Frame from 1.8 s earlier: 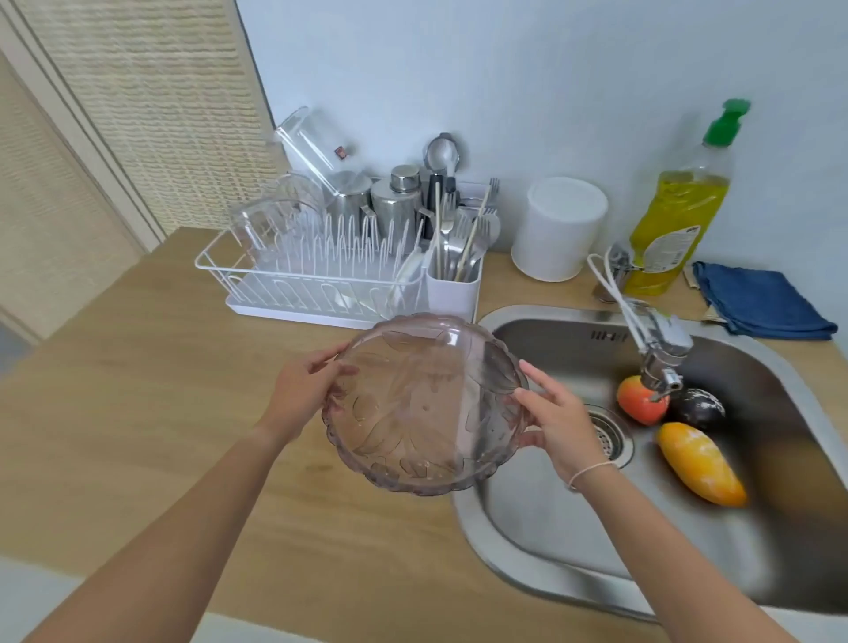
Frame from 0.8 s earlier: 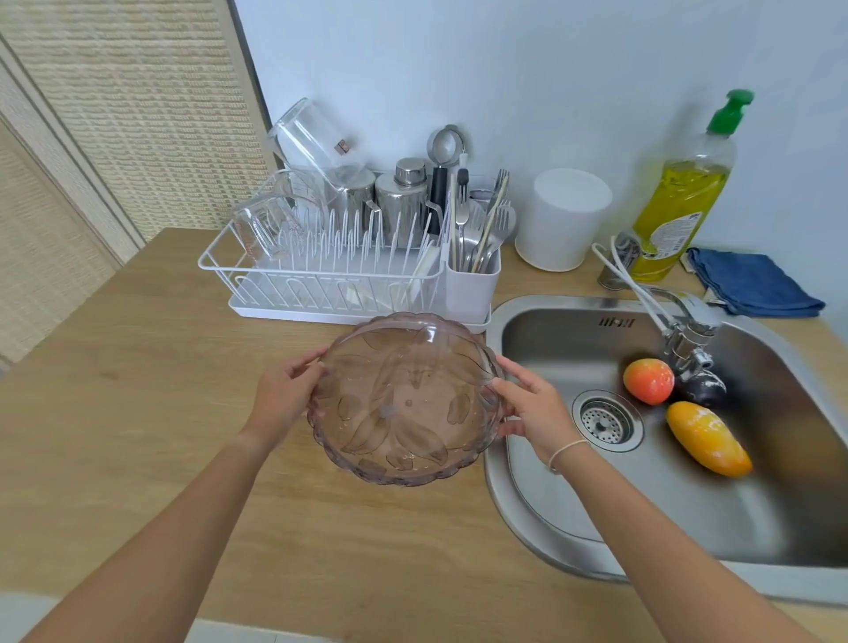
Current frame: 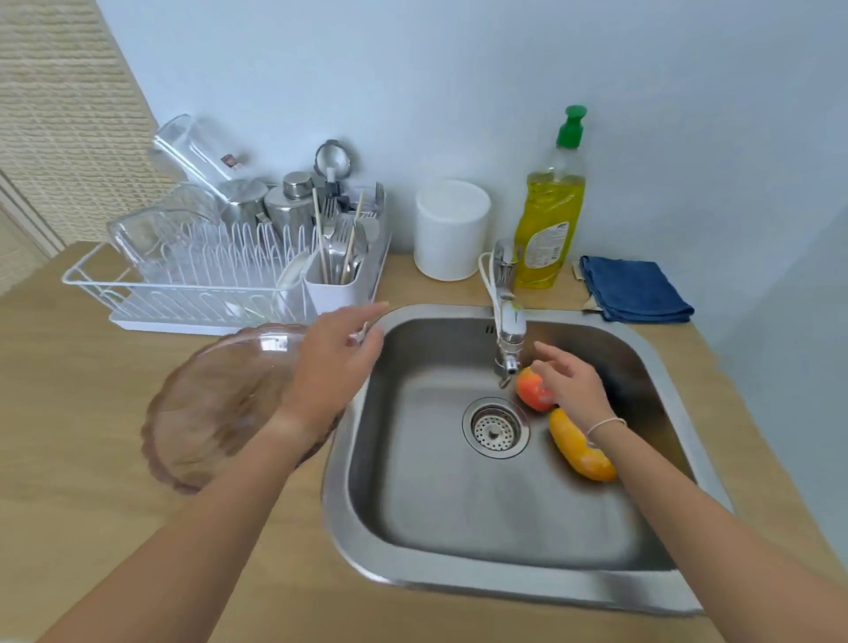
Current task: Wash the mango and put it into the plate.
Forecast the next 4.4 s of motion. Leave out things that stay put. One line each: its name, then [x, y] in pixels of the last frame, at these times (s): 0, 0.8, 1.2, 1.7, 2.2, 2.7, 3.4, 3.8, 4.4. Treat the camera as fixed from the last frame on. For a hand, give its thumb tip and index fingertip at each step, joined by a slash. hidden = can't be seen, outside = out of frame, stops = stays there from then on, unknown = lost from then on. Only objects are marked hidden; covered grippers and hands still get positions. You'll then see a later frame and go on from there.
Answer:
left hand: [379, 323]/[388, 305] [514, 326]/[520, 314] [516, 326]/[521, 312] [516, 327]/[521, 312] [515, 328]/[521, 314] [514, 327]/[520, 314] [494, 341]/[505, 323] [511, 442]/[522, 439] [575, 429]/[573, 410]
right hand: [536, 363]/[534, 343] [517, 269]/[506, 250] [520, 274]/[505, 252] [519, 270]/[506, 253] [515, 256]/[507, 253] [518, 244]/[509, 241] [556, 289]/[551, 278] [608, 404]/[608, 391] [607, 454]/[624, 434]

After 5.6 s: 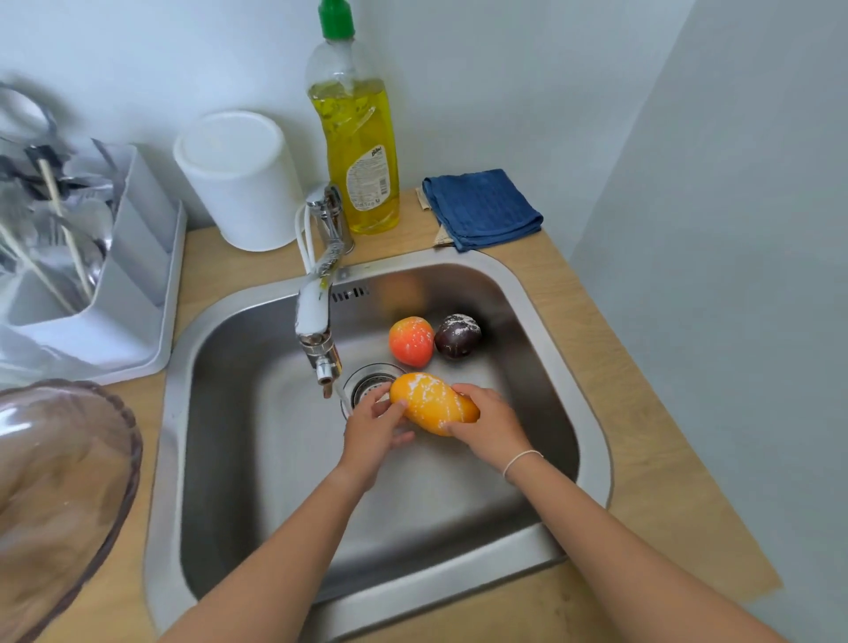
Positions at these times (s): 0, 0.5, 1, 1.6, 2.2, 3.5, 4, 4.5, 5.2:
yellow mango: [433, 403] [351, 433] [349, 432] [355, 438] [356, 434] [339, 424] [366, 428] [357, 428] [354, 424]
left hand: [404, 401]/[395, 383] [314, 436]/[305, 430] [310, 430]/[312, 428] [326, 442]/[324, 421] [325, 436]/[325, 419] [295, 433]/[295, 411] [328, 442]/[327, 426] [316, 443]/[314, 423] [318, 441]/[316, 420]
right hand: [445, 426]/[449, 386] [379, 442]/[369, 401] [381, 418]/[378, 399] [375, 420]/[373, 410] [376, 419]/[371, 396] [376, 427]/[376, 407] [391, 413]/[389, 414] [388, 409]/[384, 389] [384, 414]/[373, 392]

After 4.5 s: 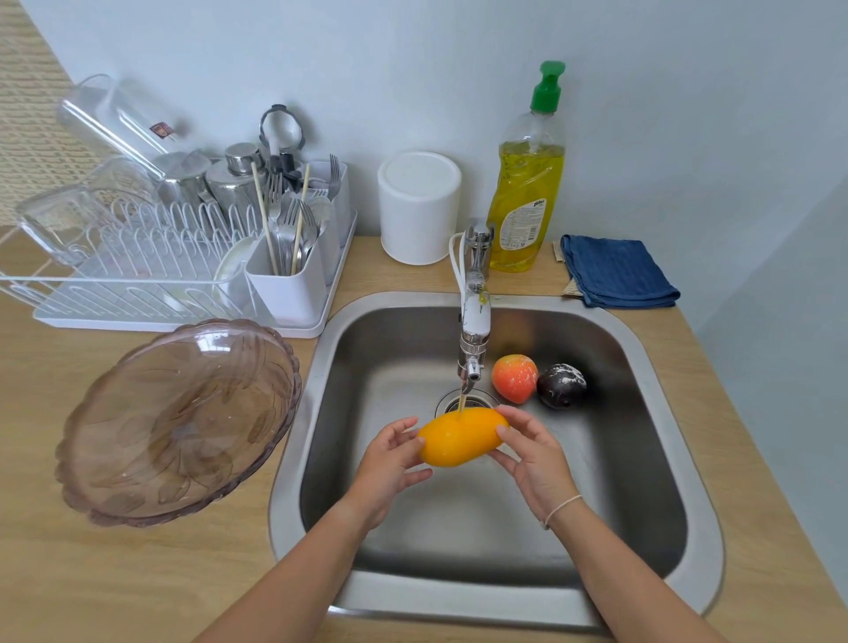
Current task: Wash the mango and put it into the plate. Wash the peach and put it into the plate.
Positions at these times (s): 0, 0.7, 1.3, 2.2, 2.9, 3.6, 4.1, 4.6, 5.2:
yellow mango: [461, 436] [459, 431] [470, 433] [417, 422] [337, 361] [229, 377] [213, 376] [201, 379] [201, 379]
left hand: [423, 437]/[422, 420] [424, 436]/[423, 418] [465, 413]/[461, 385] [402, 401]/[405, 373] [271, 355]/[267, 327] [157, 388]/[155, 363] [149, 362]/[150, 342] [385, 413]/[390, 403] [532, 417]/[524, 407]
right hand: [494, 428]/[494, 409] [490, 431]/[488, 407] [487, 462]/[478, 441] [424, 461]/[428, 437] [352, 397]/[361, 367] [225, 379]/[231, 351] [232, 366]/[233, 338] [453, 429]/[446, 407] [549, 387]/[544, 362]

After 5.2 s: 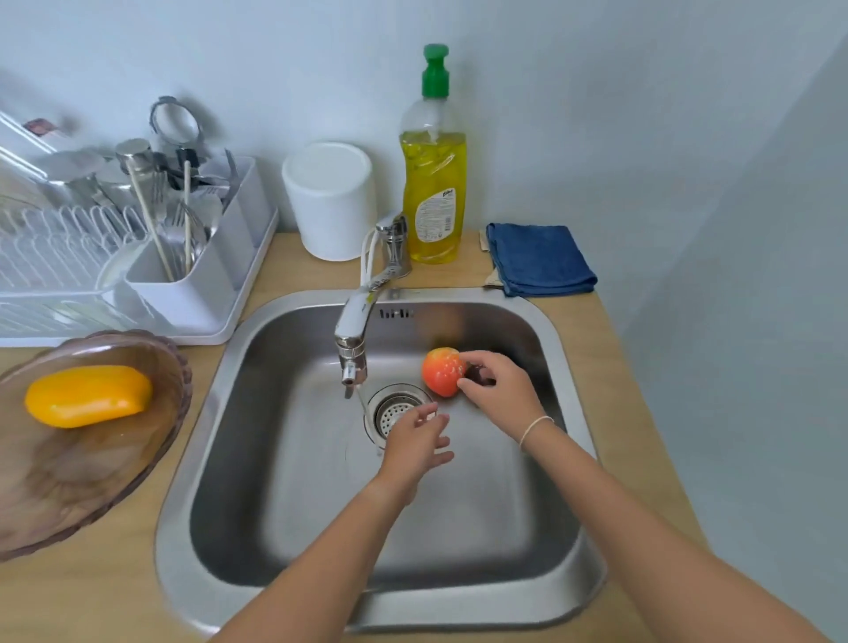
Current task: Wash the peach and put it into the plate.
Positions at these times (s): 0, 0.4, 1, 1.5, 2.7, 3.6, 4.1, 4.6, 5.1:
red and yellow peach: [444, 371] [443, 371] [436, 376] [396, 396] [387, 440] [375, 443] [367, 442] [368, 438] [361, 439]
left hand: [444, 413]/[440, 403] [430, 385]/[420, 382] [429, 382]/[421, 378] [383, 411]/[382, 386] [357, 427]/[364, 419] [353, 446]/[353, 418] [339, 431]/[355, 422] [346, 442]/[348, 417] [341, 430]/[350, 419]
right hand: [459, 382]/[457, 356] [451, 357]/[438, 337] [447, 351]/[426, 346] [420, 400]/[400, 373] [388, 436]/[401, 416] [377, 441]/[389, 414] [362, 460]/[376, 415] [375, 435]/[383, 430] [361, 463]/[373, 415]

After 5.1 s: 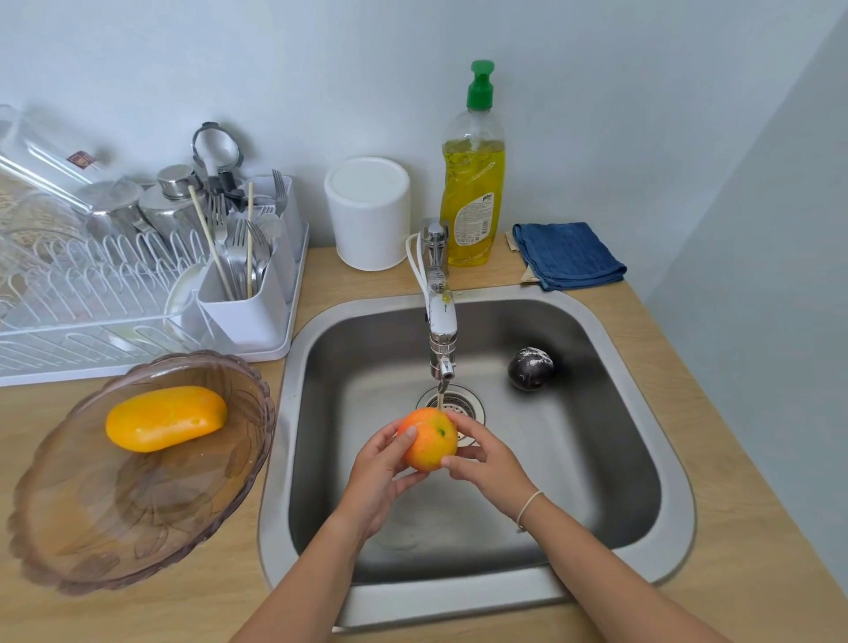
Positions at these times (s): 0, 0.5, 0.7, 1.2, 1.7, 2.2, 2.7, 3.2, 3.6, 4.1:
red and yellow peach: [427, 439] [441, 436] [441, 439] [439, 435] [437, 439] [443, 449] [425, 455] [408, 452] [313, 407] [181, 448]
left hand: [418, 429]/[418, 419] [415, 432]/[419, 436] [416, 432]/[419, 426] [419, 433]/[419, 429] [420, 436]/[422, 420] [429, 454]/[430, 427] [410, 465]/[407, 438] [384, 459]/[385, 435] [260, 415]/[262, 397] [94, 469]/[100, 455]
right hand: [438, 460]/[442, 413] [470, 427]/[462, 421] [465, 428]/[459, 419] [462, 435]/[459, 413] [453, 443]/[453, 420] [457, 442]/[458, 422] [437, 475]/[440, 441] [419, 473]/[420, 442] [306, 426]/[311, 396] [133, 467]/[156, 436]

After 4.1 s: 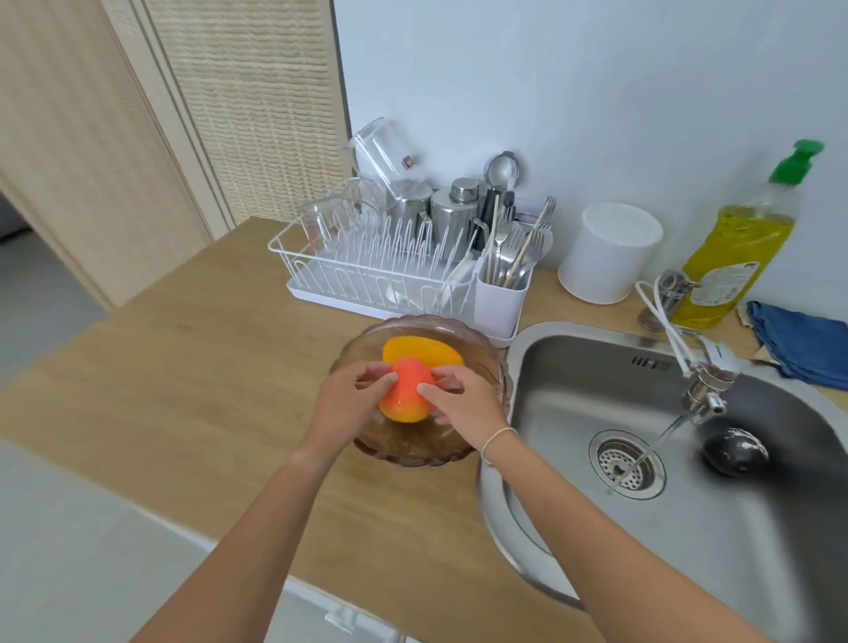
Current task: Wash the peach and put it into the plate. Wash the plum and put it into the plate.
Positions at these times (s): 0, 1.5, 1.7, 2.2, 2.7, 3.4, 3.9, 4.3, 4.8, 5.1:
red and yellow peach: [408, 390] [361, 396] stops
dark purple plum: [735, 452] [735, 452] [735, 452] [742, 448] [724, 460] [633, 466] [647, 472] [643, 472] [648, 486] [644, 478]
left hand: [394, 375]/[394, 367] [728, 484]/[730, 479] [744, 471]/[745, 462] [723, 432]/[706, 421] [705, 450]/[702, 442] [605, 464]/[608, 452] [625, 466]/[623, 458] [617, 460]/[624, 465] [634, 483]/[641, 462] [625, 469]/[623, 453]
right hand: [418, 384]/[428, 370] [788, 475]/[782, 465] [780, 474]/[780, 466] [746, 456]/[761, 463] [739, 473]/[744, 463] [659, 481]/[665, 473] [677, 479]/[677, 470] [667, 482]/[674, 471] [668, 476]/[663, 472] [669, 474]/[659, 476]

